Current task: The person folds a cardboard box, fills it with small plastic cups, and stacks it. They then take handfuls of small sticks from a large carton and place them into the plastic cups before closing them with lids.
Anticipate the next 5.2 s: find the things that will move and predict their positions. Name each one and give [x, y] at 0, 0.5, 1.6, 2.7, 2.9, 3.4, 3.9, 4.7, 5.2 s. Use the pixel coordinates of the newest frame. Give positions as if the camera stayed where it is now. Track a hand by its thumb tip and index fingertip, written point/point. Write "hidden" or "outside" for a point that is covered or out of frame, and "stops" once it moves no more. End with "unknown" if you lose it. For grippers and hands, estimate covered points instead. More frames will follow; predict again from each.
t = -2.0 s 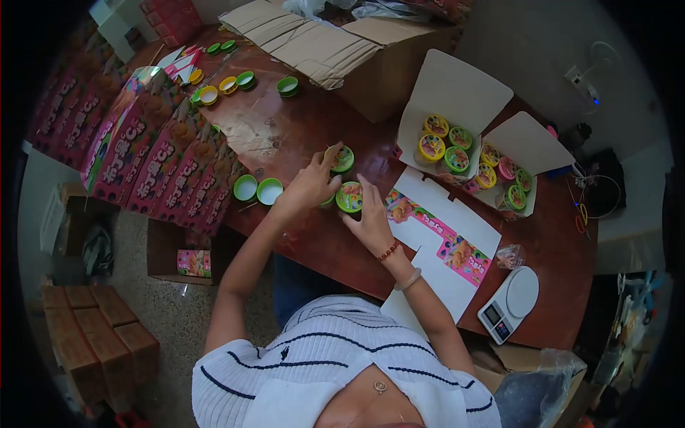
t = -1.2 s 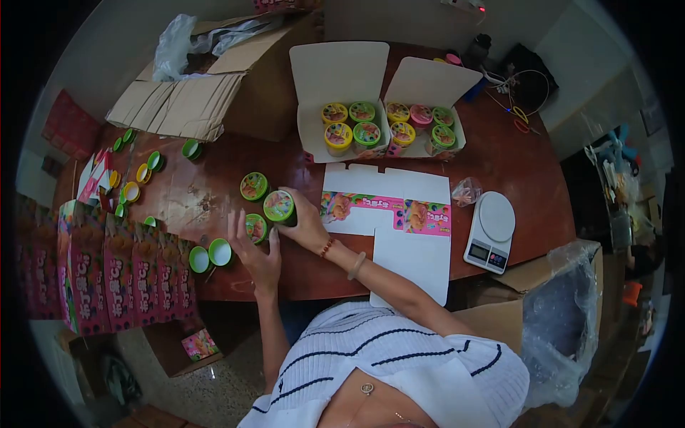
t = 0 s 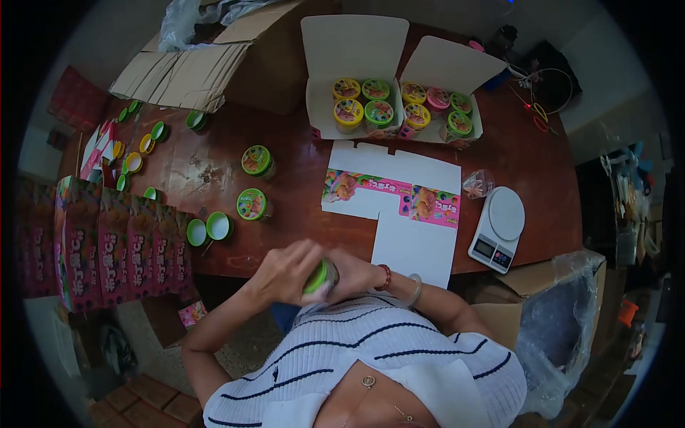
clear plastic cup with foil seal: [325, 281] [308, 235] [308, 224] [297, 192] [297, 191] [296, 192] [296, 190] [304, 194] [304, 194]
green lid with picture label: [316, 277] [303, 230] [308, 216] [215, 195] stops
left hand: [327, 281]/[319, 253] [314, 248]/[298, 222] [309, 217]/[293, 200] [166, 129]/[152, 126] [157, 135]/[143, 134] [168, 141]/[162, 148] [278, 148]/[284, 132] [309, 123]/[311, 105] [286, 144]/[286, 135]
right hand: [320, 298]/[305, 268] [297, 257]/[298, 223] [293, 243]/[288, 204] [277, 207]/[297, 179] [277, 206]/[296, 177] [278, 207]/[295, 176] [280, 204]/[301, 171] [498, 81]/[498, 74] [471, 77]/[469, 72]

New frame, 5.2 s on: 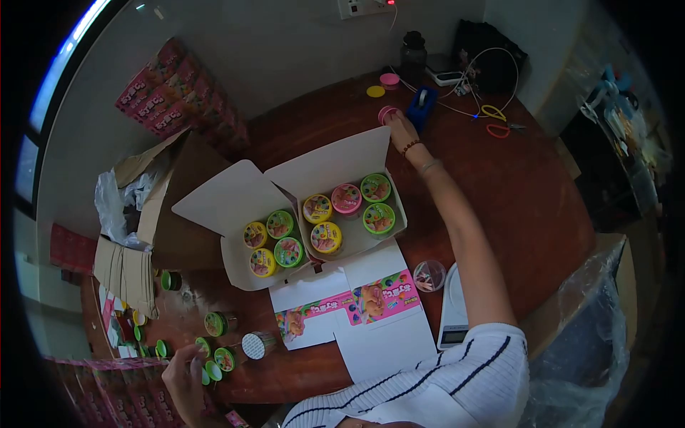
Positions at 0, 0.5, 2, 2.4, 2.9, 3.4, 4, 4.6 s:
pink lid with barcode label: [389, 116] [319, 368] [247, 415] [254, 415] [258, 418] [253, 421] [263, 414] [262, 413]
left hand: [195, 359]/[194, 349] [312, 402]/[283, 340] [229, 407]/[254, 400] [233, 408]/[260, 403] [273, 417]/[251, 405] [237, 415]/[257, 405] [247, 409]/[266, 410] [246, 406]/[266, 411]
right hand: [391, 127]/[387, 122] [349, 373]/[344, 368] [265, 427]/[251, 420] outside/[263, 420] [272, 399]/[268, 392] [268, 420]/[261, 417] [268, 416]/[265, 414] [270, 414]/[266, 410]

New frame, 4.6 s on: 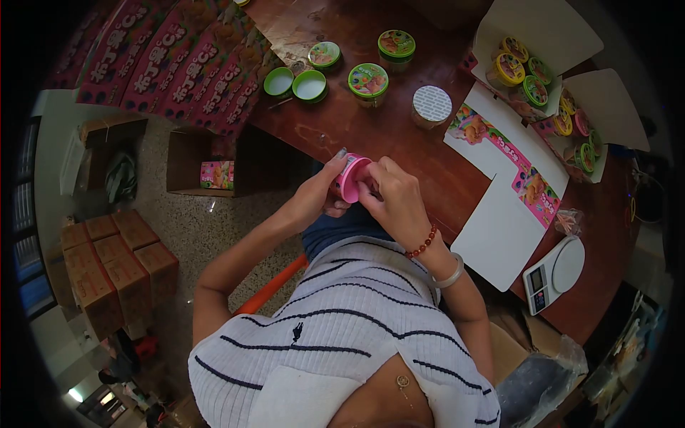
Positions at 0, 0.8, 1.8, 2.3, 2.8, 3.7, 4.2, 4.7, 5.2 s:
pink lid with barcode label: [354, 178] [356, 176] [348, 167] [352, 165] [346, 158] [397, 171] [400, 176] [401, 181] [387, 180]
left hand: [338, 152]/[357, 180] [340, 148]/[360, 176] [326, 139]/[361, 151] [335, 140]/[367, 152] [322, 127]/[362, 146] [383, 207]/[390, 177] [387, 219]/[386, 201] [392, 197]/[402, 189] [380, 193]/[389, 186]
right hand: [363, 188]/[367, 179] [366, 184]/[368, 174] [358, 175]/[361, 165] [358, 177]/[360, 167] [350, 170]/[352, 153] [386, 189]/[415, 148] [394, 195]/[412, 151] [395, 198]/[408, 156] [381, 197]/[393, 153]

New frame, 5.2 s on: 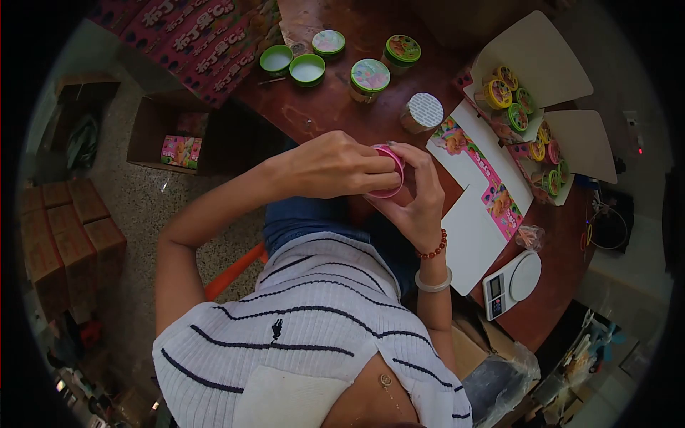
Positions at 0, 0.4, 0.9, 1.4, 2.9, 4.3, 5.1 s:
pink lid with barcode label: [382, 171] [370, 165] [292, 153] [302, 148] [327, 151] [336, 149] [335, 144]
left hand: [373, 183]/[384, 178] [324, 150]/[339, 145] [292, 173]/[309, 147] [288, 135]/[322, 129] [311, 146]/[340, 118] [325, 137]/[348, 120] [315, 127]/[349, 118]
right hand: [371, 188]/[396, 146] [358, 181]/[383, 140] [379, 158]/[407, 126] [384, 168]/[388, 154] [337, 163]/[345, 148] [343, 158]/[352, 145] [347, 152]/[350, 140]

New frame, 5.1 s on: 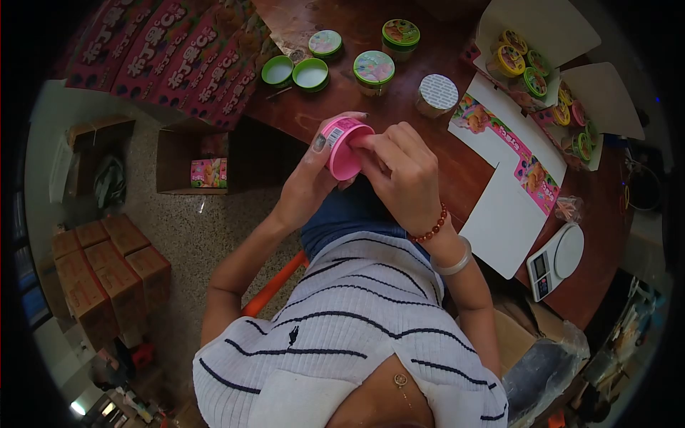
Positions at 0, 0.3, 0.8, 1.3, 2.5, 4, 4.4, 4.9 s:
pink lid with barcode label: [347, 148] [347, 148] [345, 147] [327, 142] [310, 153] [344, 181] [346, 183] [348, 187]
left hand: [321, 135]/[357, 118] [323, 136]/[357, 118] [318, 128]/[356, 114] [297, 129]/[337, 109] [316, 167]/[319, 132] [338, 206]/[357, 169] [350, 222]/[358, 169] [351, 230]/[359, 163]
right hand: [361, 153]/[361, 141] [361, 152]/[361, 142] [361, 149]/[363, 136] [403, 148]/[408, 135] [398, 163]/[402, 163] [371, 194]/[362, 184] [366, 203]/[365, 184] [370, 197]/[368, 188]

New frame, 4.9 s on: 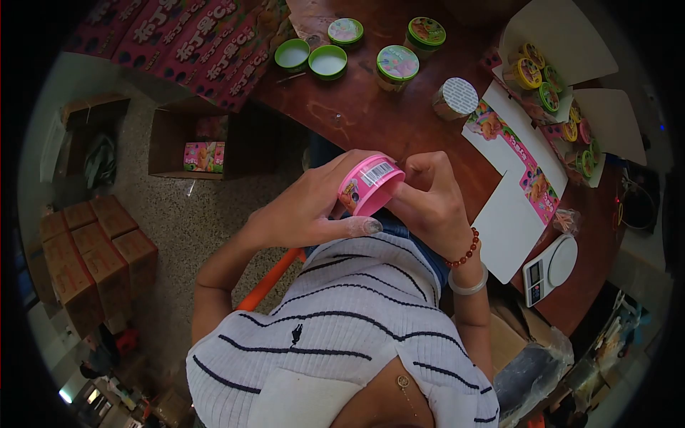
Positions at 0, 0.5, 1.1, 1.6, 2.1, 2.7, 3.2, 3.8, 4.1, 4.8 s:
pink lid with barcode label: [370, 185] [369, 185] [374, 186] [367, 177] [366, 172] [360, 164] [359, 163] [367, 183] [364, 184] [354, 145]
left hand: [375, 232]/[383, 162] [374, 236]/[384, 164] [380, 236]/[386, 169] [376, 221]/[380, 156] [373, 212]/[378, 149] [372, 200]/[371, 142] [367, 201]/[367, 139] [370, 217]/[377, 167] [364, 220]/[375, 162] [344, 128]/[362, 132]
right hand: [389, 197]/[391, 188] [375, 208]/[385, 186] [375, 205]/[389, 187] [383, 207]/[403, 190] [374, 198]/[383, 181] [385, 184]/[378, 171] [374, 226]/[373, 219] [377, 216]/[380, 203] [409, 260]/[406, 245] [432, 174]/[458, 144]

